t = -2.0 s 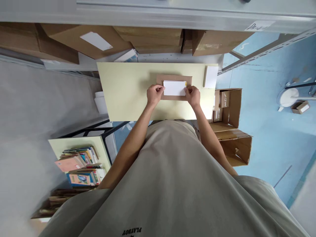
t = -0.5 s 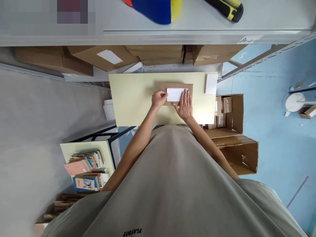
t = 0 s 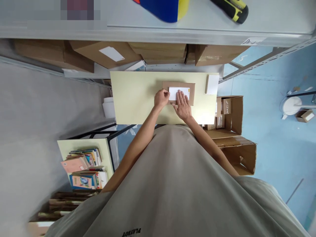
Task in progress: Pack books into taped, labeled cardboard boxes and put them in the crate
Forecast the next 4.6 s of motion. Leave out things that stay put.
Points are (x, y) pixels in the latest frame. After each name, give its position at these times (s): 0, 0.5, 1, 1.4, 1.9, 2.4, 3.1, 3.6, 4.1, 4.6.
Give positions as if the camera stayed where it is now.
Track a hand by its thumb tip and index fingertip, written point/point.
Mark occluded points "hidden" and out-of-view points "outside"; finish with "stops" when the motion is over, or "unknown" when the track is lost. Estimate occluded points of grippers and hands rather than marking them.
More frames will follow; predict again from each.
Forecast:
small taped cardboard box: (178, 93) (178, 93) (178, 93) (178, 93) (178, 93) (178, 93) (177, 94) (177, 106) (187, 112) (225, 115)
white shipping label: (179, 93) (179, 94) (179, 95) (179, 94) (178, 94) (179, 94) (178, 94) (177, 103) (189, 110) (226, 114)
left hand: (168, 93)/(169, 95) (169, 94)/(169, 96) (169, 94)/(169, 96) (168, 95)/(168, 96) (169, 101)/(166, 98) (168, 101)/(166, 98) (163, 110)/(164, 104) (164, 108)/(163, 104) (174, 110)/(173, 105) (212, 115)/(210, 107)
right hand: (171, 104)/(175, 93) (170, 108)/(169, 97) (173, 107)/(172, 96) (169, 105)/(168, 96) (171, 99)/(168, 91) (170, 99)/(167, 90) (188, 106)/(190, 101) (192, 110)/(191, 107) (201, 123)/(199, 118) (237, 127)/(231, 124)

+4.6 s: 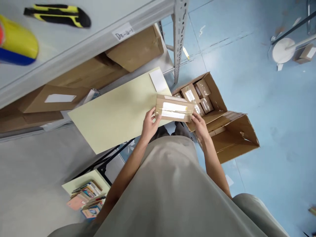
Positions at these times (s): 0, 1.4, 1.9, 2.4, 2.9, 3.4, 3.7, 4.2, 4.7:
small taped cardboard box: (174, 109) (187, 103) (177, 112) hidden hidden hidden hidden hidden hidden
white shipping label: (175, 107) (188, 103) (177, 112) hidden hidden hidden hidden hidden hidden
small pink picture book: (78, 201) (78, 201) (78, 201) (78, 201) (78, 201) (78, 201) (80, 201) (76, 203) (60, 197)
left hand: (160, 115)/(157, 107) (185, 106)/(185, 102) (175, 105)/(176, 105) (78, 185)/(88, 175) outside/(65, 226) (71, 215)/(76, 211) (73, 212)/(78, 209) (72, 211)/(75, 208) (62, 205)/(69, 196)
right hand: (191, 115)/(190, 112) (188, 108)/(185, 110) (185, 98)/(181, 100) (88, 168)/(92, 161) (39, 224)/(52, 216) (57, 214)/(66, 203) (74, 201)/(76, 195) (71, 205)/(73, 199) (46, 212)/(57, 198)

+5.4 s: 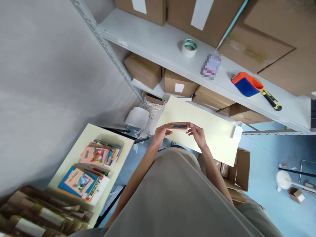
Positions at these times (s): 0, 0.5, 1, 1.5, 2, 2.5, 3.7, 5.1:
small pink picture book: (180, 126) (201, 123) (199, 123) (192, 149) (192, 157) (199, 164) (193, 144) (196, 123)
left hand: (171, 125)/(173, 124) (198, 123)/(195, 126) (202, 133)/(199, 130) (186, 155)/(185, 152) (191, 170)/(187, 161) (191, 169)/(188, 160) (188, 147)/(187, 144) (189, 123)/(187, 123)
right hand: (189, 124)/(185, 123) (211, 121)/(206, 118) (200, 131)/(197, 126) (198, 153)/(193, 150) (193, 172)/(191, 157) (208, 172)/(200, 162) (200, 145)/(195, 146) (204, 124)/(202, 124)

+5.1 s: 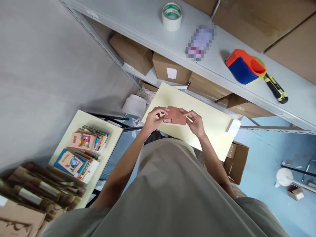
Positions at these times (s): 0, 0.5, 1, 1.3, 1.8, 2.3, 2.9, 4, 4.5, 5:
small pink picture book: (175, 116) (170, 112) (162, 108) (157, 106) (153, 101) (163, 99) (165, 97) stops
white foam wrapping sheet: hidden hidden hidden hidden (152, 104) (152, 104) (152, 104) (158, 111) (149, 111) (141, 105)
left hand: (168, 115)/(167, 115) (162, 114)/(160, 110) (154, 105)/(154, 112) (147, 99)/(152, 107) (147, 102)/(148, 100) (159, 101)/(160, 99) (141, 107)/(142, 106) unknown
right hand: (183, 117)/(183, 117) (178, 115)/(179, 109) (167, 107)/(168, 113) (164, 103)/(166, 111) (156, 103)/(159, 104) (165, 100)/(168, 101) (146, 95)/(147, 95) (160, 107)/(162, 102) (152, 111)/(152, 108) (139, 106)/(144, 101)

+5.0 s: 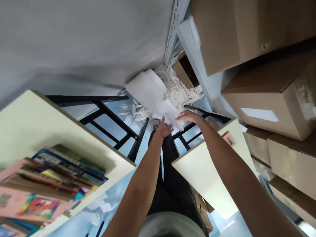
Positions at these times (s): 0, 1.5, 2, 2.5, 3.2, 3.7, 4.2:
white foam wrapping sheet: (170, 114) (188, 180) hidden hidden (265, 227) (227, 190) (222, 185)
left hand: (165, 116)/(169, 119) (183, 201)/(141, 139) unknown
right hand: (173, 122)/(183, 118) (262, 145)/(254, 150) unknown

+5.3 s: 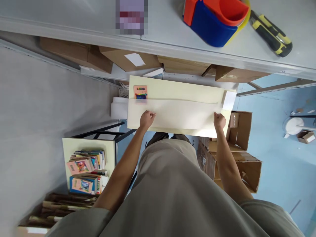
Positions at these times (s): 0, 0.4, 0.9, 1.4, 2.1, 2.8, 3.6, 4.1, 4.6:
small pink picture book: (141, 93) (141, 93) (140, 94) (143, 95) (200, 107) (201, 116) stops
left hand: (155, 113)/(153, 116) (155, 114)/(154, 117) (138, 97)/(134, 93) (144, 97)/(138, 97) (198, 107)/(194, 109) (197, 117)/(196, 119) (195, 116)/(194, 117) (198, 114)/(194, 114) (204, 118)/(198, 115)
right hand: (215, 109)/(215, 116) (185, 109)/(187, 111) (146, 104)/(147, 105) (146, 107)/(147, 105) (206, 121)/(204, 121) (214, 118)/(214, 118) (200, 117)/(199, 118) (206, 116)/(205, 115) (205, 113)/(207, 116)

